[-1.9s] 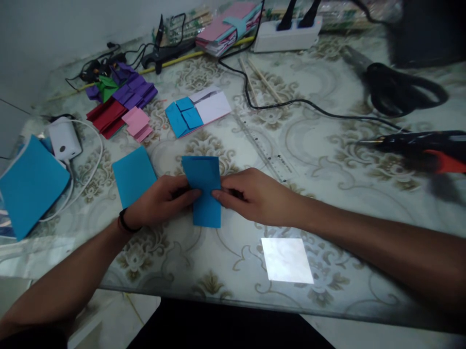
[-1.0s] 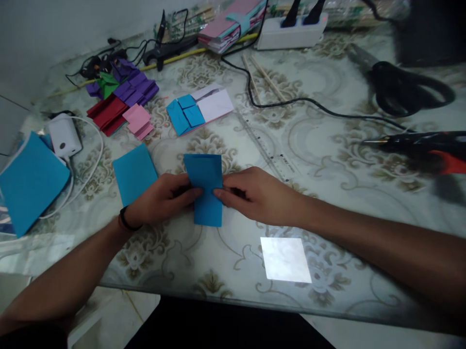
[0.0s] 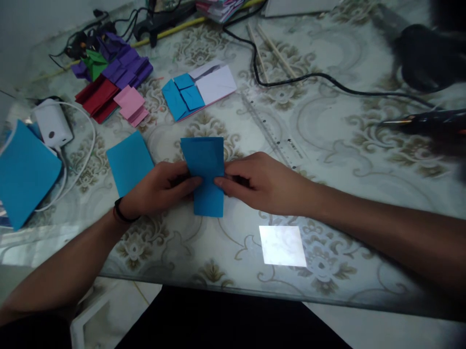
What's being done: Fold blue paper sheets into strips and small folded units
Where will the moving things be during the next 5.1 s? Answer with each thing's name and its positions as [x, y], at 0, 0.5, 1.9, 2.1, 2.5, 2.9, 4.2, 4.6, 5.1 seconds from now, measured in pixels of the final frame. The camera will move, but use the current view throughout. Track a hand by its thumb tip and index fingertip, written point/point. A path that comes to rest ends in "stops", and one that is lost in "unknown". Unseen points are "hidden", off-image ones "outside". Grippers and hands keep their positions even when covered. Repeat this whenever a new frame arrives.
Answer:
left hand: [204, 182]/[194, 190] [203, 182]/[189, 192] [207, 186]/[204, 190] unknown

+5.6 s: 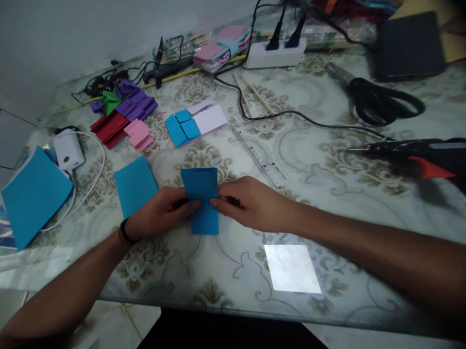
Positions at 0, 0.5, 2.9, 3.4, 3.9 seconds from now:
folded blue paper strip: [202, 201] [203, 200] [206, 191] stops
left hand: [201, 203]/[189, 215] [201, 203]/[190, 215] [203, 205]/[206, 206] stops

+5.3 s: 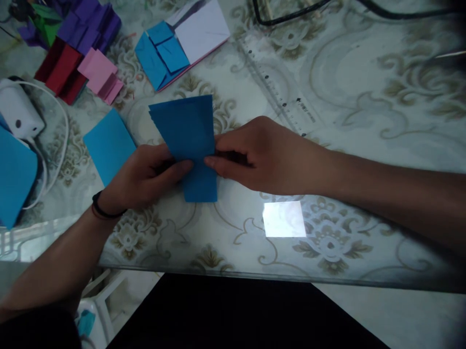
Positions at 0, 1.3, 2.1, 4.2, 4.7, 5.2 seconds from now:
right hand: [206, 162]/[234, 170] [207, 163]/[240, 168] [207, 162]/[236, 170] [207, 163]/[239, 169] [207, 164]/[239, 169] [209, 164]/[243, 168]

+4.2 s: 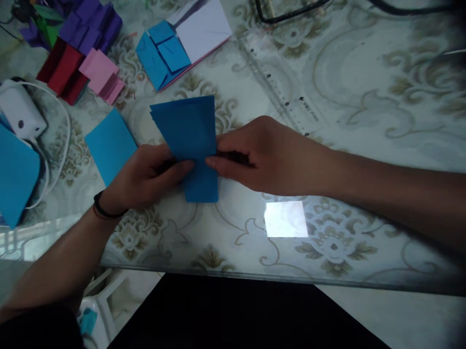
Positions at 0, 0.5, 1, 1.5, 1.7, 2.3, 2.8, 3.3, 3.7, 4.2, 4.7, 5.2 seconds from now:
folded blue paper strip: [194, 148] [194, 146] [193, 145] [193, 141] [193, 140] [193, 139] [193, 134] [193, 133] [192, 156] [190, 161] stops
left hand: [193, 167]/[189, 174] [193, 166]/[195, 172] [193, 166]/[198, 170] [194, 165]/[198, 167] [193, 166]/[197, 169] [193, 165]/[190, 173] [194, 163]/[199, 163] [193, 161]/[199, 165] [191, 166]/[192, 174] [189, 165]/[170, 183] stops
right hand: [208, 163]/[241, 169] [208, 164]/[241, 169] [210, 164]/[244, 168] [208, 163]/[243, 169] [209, 162]/[244, 169] [209, 162]/[242, 169] [209, 161]/[248, 168] [210, 161]/[248, 167] [205, 163]/[236, 170] [201, 163]/[229, 171] stops

